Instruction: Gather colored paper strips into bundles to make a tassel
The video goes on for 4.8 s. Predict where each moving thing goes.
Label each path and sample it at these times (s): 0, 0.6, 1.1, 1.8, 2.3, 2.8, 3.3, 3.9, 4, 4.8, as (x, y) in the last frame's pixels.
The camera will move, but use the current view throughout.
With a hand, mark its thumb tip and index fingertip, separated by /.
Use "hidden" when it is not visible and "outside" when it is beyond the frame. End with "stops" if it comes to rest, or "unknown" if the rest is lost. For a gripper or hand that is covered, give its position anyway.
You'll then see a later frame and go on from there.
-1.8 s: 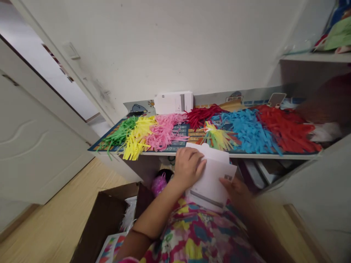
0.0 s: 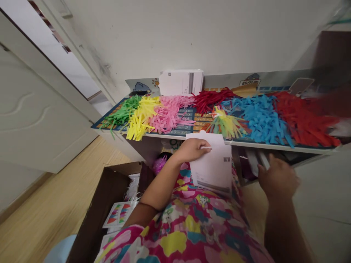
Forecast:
white printed packaging card: (211, 164) (209, 166) (192, 153) (191, 156) (194, 157) (193, 160) (200, 163) (191, 176) (192, 176) (195, 176)
left hand: (210, 149)/(210, 151) (211, 144)/(205, 156) (178, 155)/(174, 158) (197, 139)/(191, 143) (196, 144)/(193, 146) (201, 149)/(194, 147) (197, 153)/(196, 153) (187, 209)/(210, 179) (194, 207)/(204, 187) (191, 183)/(200, 172)
right hand: (253, 159)/(253, 156) (213, 169)/(220, 151) (193, 156)/(208, 132) (194, 145)/(195, 138) (202, 159)/(203, 161) (200, 151)/(200, 147) (231, 170)/(230, 166) (203, 186)/(198, 162) (199, 186)/(193, 163) (198, 183)/(201, 176)

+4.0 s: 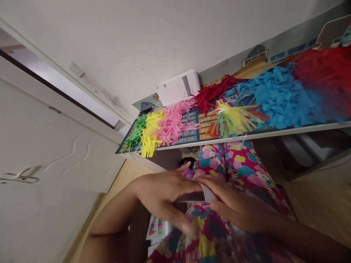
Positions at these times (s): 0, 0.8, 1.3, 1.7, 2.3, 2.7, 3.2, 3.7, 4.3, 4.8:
white printed packaging card: (196, 194) (199, 194) (195, 192) (196, 185) (199, 183) (197, 179) (194, 177) (195, 177) (176, 173) (233, 160)
left hand: (195, 237)/(210, 207) (194, 204)/(202, 189) (196, 208)/(202, 204) (197, 201)/(202, 201) (197, 194)/(203, 196) (199, 197)/(207, 198) (207, 201)/(209, 196) (209, 195)/(207, 193) (208, 192)/(205, 196) (212, 173)/(194, 147)
right hand: (210, 202)/(197, 177) (206, 200)/(208, 192) (201, 209)/(207, 210) (204, 200)/(204, 203) (207, 197)/(203, 199) (208, 196)/(208, 199) (210, 195)/(208, 195) (214, 193)/(209, 194) (218, 193)/(213, 192) (264, 165)/(266, 169)

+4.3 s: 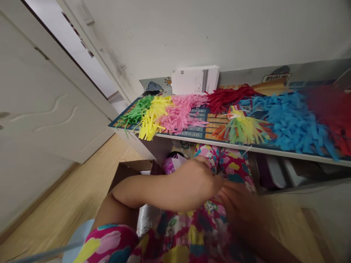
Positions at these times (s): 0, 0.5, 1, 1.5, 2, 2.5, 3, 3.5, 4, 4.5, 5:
white printed packaging card: (181, 162) (242, 164) (259, 176) (237, 175) (235, 179) (248, 184) (222, 189) (214, 171) (215, 170) (211, 170) (211, 170)
left hand: (214, 187)/(209, 191) (221, 171)/(207, 141) (227, 174)/(224, 156) (222, 174)/(223, 166) (215, 175)/(216, 178) (209, 176)/(213, 174) (199, 200)/(205, 192) (203, 191)/(201, 195) (207, 191)/(197, 185) (213, 196)/(202, 180) (211, 194)/(201, 180)
right hand: (221, 191)/(215, 189) (267, 177)/(266, 180) (282, 189)/(277, 183) unknown

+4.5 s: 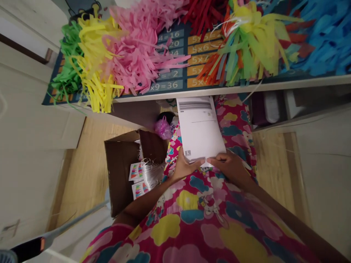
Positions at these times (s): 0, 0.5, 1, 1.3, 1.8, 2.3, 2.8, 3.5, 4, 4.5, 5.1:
white printed packaging card: (200, 131) (200, 130) (196, 130) (196, 131) (159, 154) (154, 163) (227, 133) (232, 132) (221, 139) (212, 140) (218, 138)
left hand: (205, 160)/(191, 144) (202, 157)/(190, 144) (201, 159)/(186, 144) (199, 158)/(186, 144) (149, 181)/(148, 163) (122, 141)/(110, 115) (217, 96)/(225, 95) (199, 107)/(211, 109) (174, 109)/(188, 133) (174, 107)/(189, 120) (180, 109)/(184, 110)
right hand: (209, 157)/(222, 167) (206, 154)/(218, 165) (212, 153)/(216, 149) (212, 156)/(216, 154) (214, 155)/(214, 145) (141, 126)/(148, 109) (271, 95)/(268, 80) (265, 106)/(264, 93) (252, 110)/(253, 100) (244, 104)/(240, 110) (246, 99)/(231, 111)

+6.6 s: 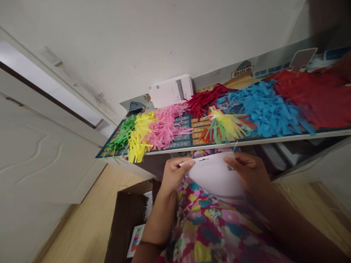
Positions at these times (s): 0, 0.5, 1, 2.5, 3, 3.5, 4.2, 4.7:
white printed packaging card: (216, 176) (213, 173) (208, 176) hidden (211, 163) (207, 165) (203, 208) (213, 215)
small brown cardboard box: hidden hidden hidden (241, 80) (242, 79) (253, 53) (209, 159) (196, 163)
left hand: (192, 161)/(193, 162) (190, 166)/(191, 166) (190, 176)/(193, 175) unknown
right hand: (224, 157)/(225, 165) (224, 165)/(217, 170) (219, 188)/(208, 185) unknown

